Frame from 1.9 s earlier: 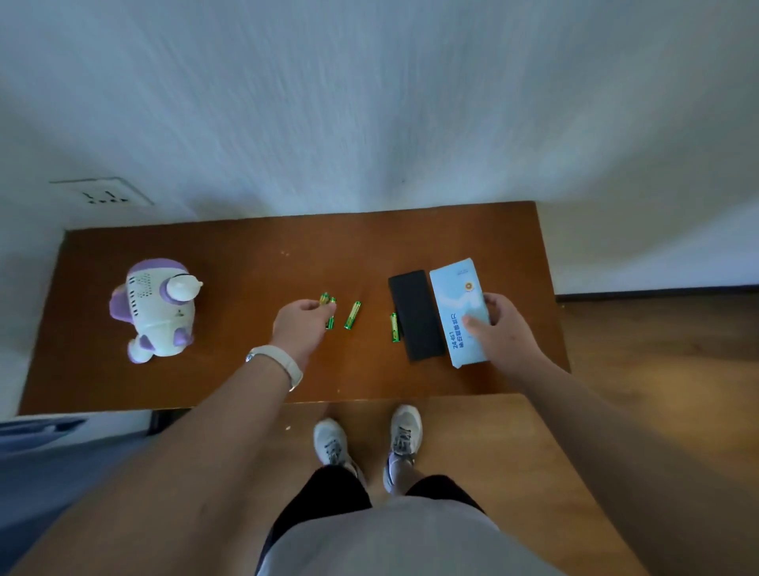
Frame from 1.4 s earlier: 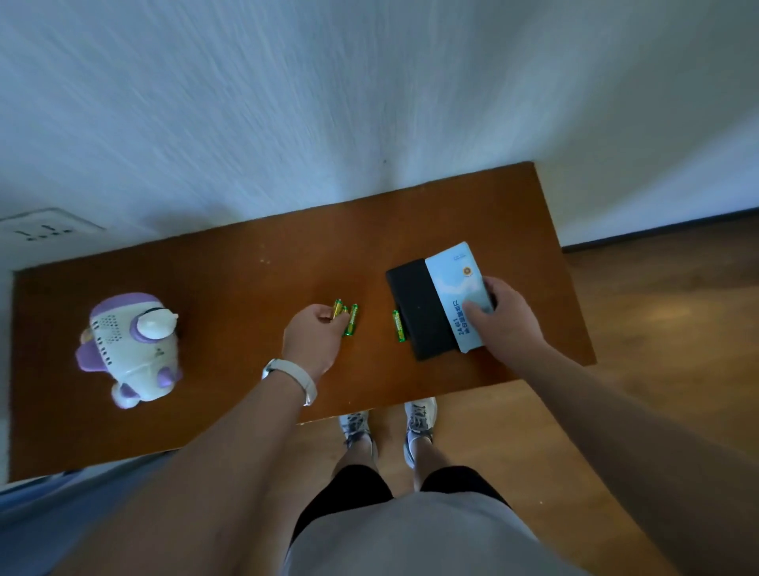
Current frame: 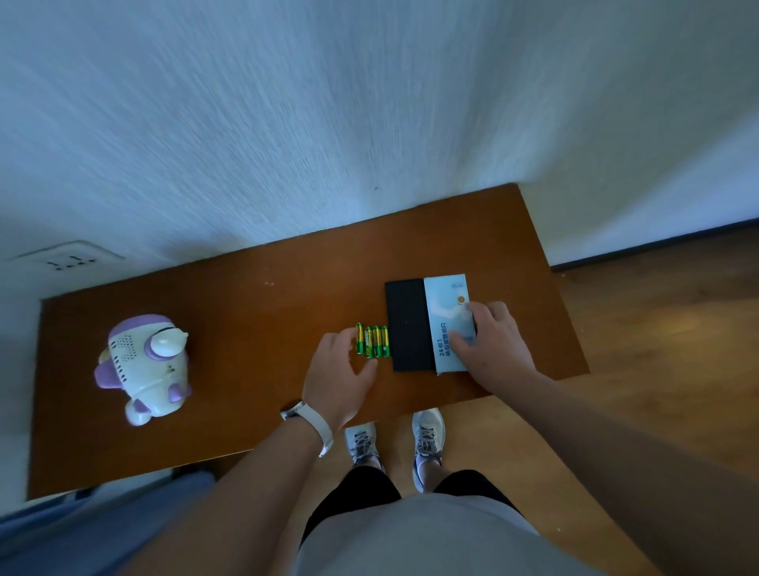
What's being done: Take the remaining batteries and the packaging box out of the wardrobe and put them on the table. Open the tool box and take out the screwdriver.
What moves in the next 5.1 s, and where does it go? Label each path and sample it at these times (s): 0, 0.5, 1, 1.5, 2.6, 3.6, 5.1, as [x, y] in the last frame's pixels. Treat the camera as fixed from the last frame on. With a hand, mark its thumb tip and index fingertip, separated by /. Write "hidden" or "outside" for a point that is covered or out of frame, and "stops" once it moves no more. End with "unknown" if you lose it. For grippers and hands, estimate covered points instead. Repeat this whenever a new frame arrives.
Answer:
light blue packaging box: [449, 322] [446, 323] [444, 324] [445, 321] [464, 298] stops
green battery: [377, 341] hidden hidden hidden [395, 353] stops
black tool case sleeve: [408, 324] [412, 326] [415, 328] [393, 329] [213, 408] [161, 438] [160, 468]
black screwdriver bit tray: hidden hidden hidden hidden hidden [116, 344] [105, 312]
left hand: [374, 357]/[358, 326] [411, 364]/[412, 273] [417, 349]/[414, 268] [380, 309]/[374, 300] [183, 340]/[213, 367] [119, 364]/[136, 346] [64, 300]/[96, 294]
right hand: [446, 330]/[464, 303] [439, 373]/[454, 323] [444, 370]/[457, 324] [447, 360]/[459, 321] [219, 399]/[245, 420] [157, 449]/[193, 452] [167, 491]/[204, 478]

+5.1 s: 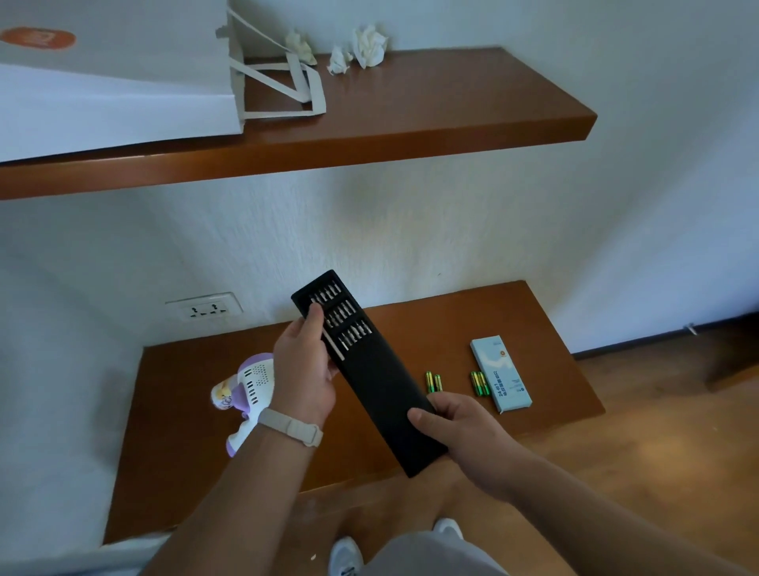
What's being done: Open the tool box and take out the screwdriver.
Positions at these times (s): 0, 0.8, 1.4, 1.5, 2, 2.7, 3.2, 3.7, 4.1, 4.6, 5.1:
black tool case sleeve: [395, 404] [388, 436] [398, 320] [390, 318] [394, 333] hidden hidden [401, 332] stops
black screwdriver bit tray: [336, 316] [314, 321] [337, 362] [336, 361] [350, 366] [380, 322] [362, 365] [339, 406] [346, 422] [354, 420] [371, 414]
left hand: [319, 304]/[329, 305] [311, 326]/[315, 312] [333, 366]/[332, 350] [333, 364]/[331, 349] [346, 369]/[343, 353] [379, 324]/[379, 299] [363, 364]/[365, 332] [336, 408]/[343, 375] [341, 428]/[352, 393] [351, 423]/[359, 392] [372, 413]/[375, 386]
right hand: [411, 411]/[404, 426] [377, 412]/[380, 416] [404, 327]/[408, 336] [399, 323]/[399, 327] [399, 345]/[393, 333] [390, 309]/[387, 307] [374, 362]/[367, 346] [349, 400]/[344, 388] [351, 416]/[353, 412] [357, 403]/[366, 407] [384, 408]/[380, 398]

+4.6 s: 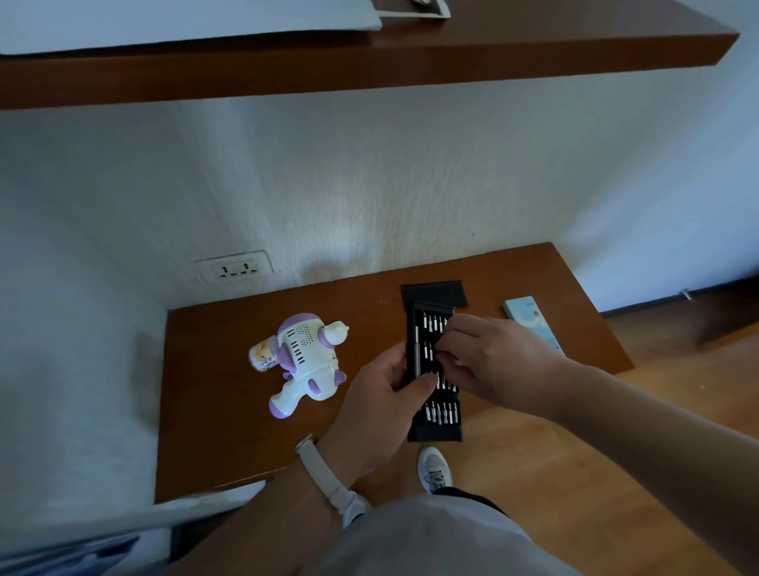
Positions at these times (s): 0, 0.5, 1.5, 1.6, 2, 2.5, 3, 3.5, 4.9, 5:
black screwdriver bit tray: [434, 372] [447, 367] [510, 330] [511, 330] [513, 323] [526, 324] [528, 327] [519, 329] [505, 325] [506, 324]
left hand: [433, 374]/[436, 344] [446, 366]/[451, 339] [509, 331]/[518, 309] [511, 329]/[522, 307] [513, 320]/[523, 297] [525, 320]/[543, 300] [527, 324]/[538, 301] [518, 326]/[529, 304] [508, 321]/[517, 306] [507, 320]/[519, 304]
right hand: [441, 354]/[446, 359] [458, 361]/[453, 351] [516, 319]/[502, 320] [519, 317]/[503, 320] [506, 314]/[498, 314] [516, 317]/[521, 313] [525, 322]/[527, 320] [525, 326]/[520, 322] [503, 312]/[502, 312] [502, 316]/[502, 315]

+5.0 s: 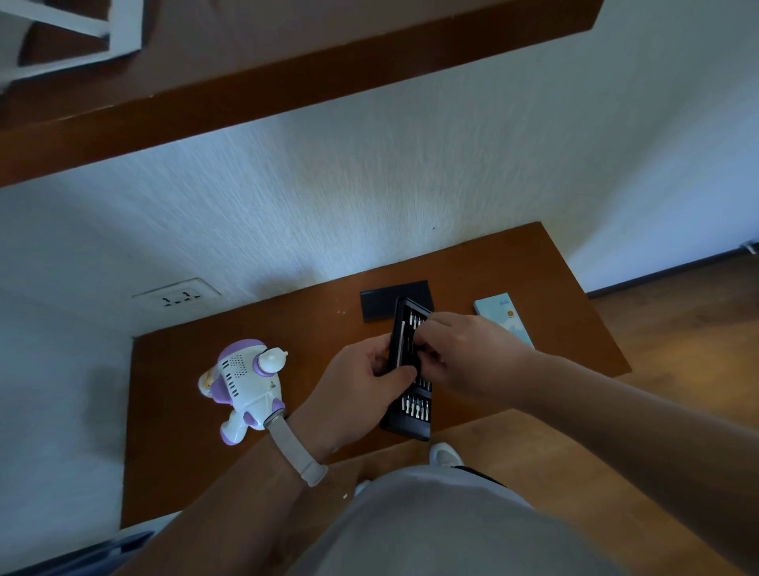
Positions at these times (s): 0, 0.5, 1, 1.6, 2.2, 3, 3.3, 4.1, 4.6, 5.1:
black screwdriver bit tray: [410, 368] [417, 374] [424, 384] [437, 379] [448, 359] [450, 372] [455, 367] [444, 349] [412, 369] [373, 368]
silver screwdriver: [400, 346] [400, 346] [400, 346] [400, 346] [400, 346] [400, 346] [424, 384] [416, 367] [382, 374] [323, 424]
left hand: [414, 362]/[426, 343] [419, 364]/[434, 340] [425, 373]/[437, 348] [429, 372]/[442, 347] [430, 354]/[442, 327] [428, 353]/[414, 323] [431, 358]/[418, 338] [422, 336]/[409, 331] [369, 346]/[381, 346] [309, 392]/[319, 393]
right hand: [416, 352]/[418, 349] [420, 358]/[417, 350] [427, 365]/[432, 368] [454, 334]/[452, 343] [462, 326]/[437, 342] [439, 342]/[428, 345] [441, 338]/[434, 345] [434, 326]/[427, 333] [410, 352]/[404, 358] [377, 352]/[377, 362]

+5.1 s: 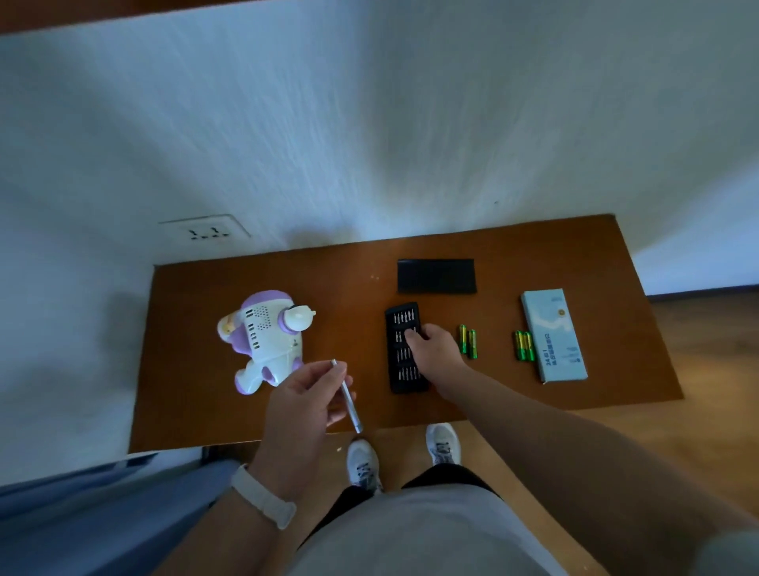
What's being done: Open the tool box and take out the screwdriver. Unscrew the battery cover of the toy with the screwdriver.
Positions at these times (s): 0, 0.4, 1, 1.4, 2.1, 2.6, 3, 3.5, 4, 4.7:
silver screwdriver: [349, 400] [322, 415] [399, 398] [489, 416] [507, 386] [529, 397] [479, 365] [367, 380] [213, 368] [202, 364]
left hand: [339, 364]/[350, 368] [332, 374]/[343, 377] [387, 336]/[401, 338] [449, 329]/[471, 322] [461, 342]/[473, 327] [461, 351]/[469, 343] [424, 324]/[432, 323] [312, 353]/[323, 359] [268, 343]/[245, 332] [273, 341]/[236, 308]
right hand: [409, 329]/[406, 339] [412, 327]/[418, 341] [454, 326]/[443, 315] [481, 327]/[475, 324] [472, 339]/[476, 342] [460, 353]/[465, 328] [434, 357]/[427, 358] [370, 364]/[363, 385] [319, 356]/[309, 374] [313, 364]/[299, 382]

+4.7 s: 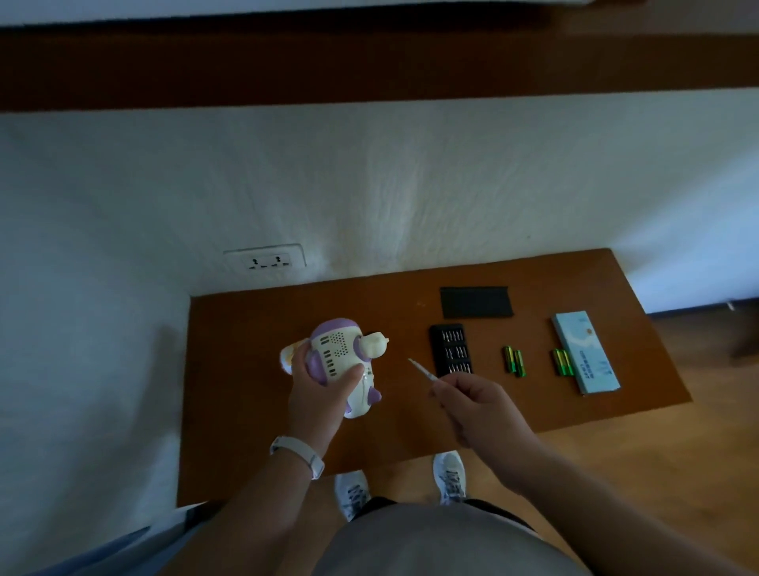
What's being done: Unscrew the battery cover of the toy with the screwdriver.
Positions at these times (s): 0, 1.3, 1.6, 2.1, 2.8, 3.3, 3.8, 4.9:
silver screwdriver: [428, 374] [582, 311] [579, 308] [575, 313] [587, 323] [632, 328] [627, 341] [602, 341]
white and purple toy: [342, 363] [453, 307] [458, 309] [464, 309] [492, 312] [506, 324] [492, 335] [484, 334]
left hand: [362, 366]/[318, 335] [477, 320]/[392, 272] [474, 321]/[404, 273] [483, 323]/[404, 265] [522, 331]/[431, 261] [535, 344]/[440, 274] [522, 357]/[427, 288] [518, 354]/[416, 280]
right hand: [433, 383]/[425, 400] [592, 306]/[563, 321] [591, 302]/[558, 317] [573, 315]/[560, 323] [596, 313]/[617, 342] [615, 330]/[619, 326] [601, 340]/[607, 341] [609, 324]/[579, 328]

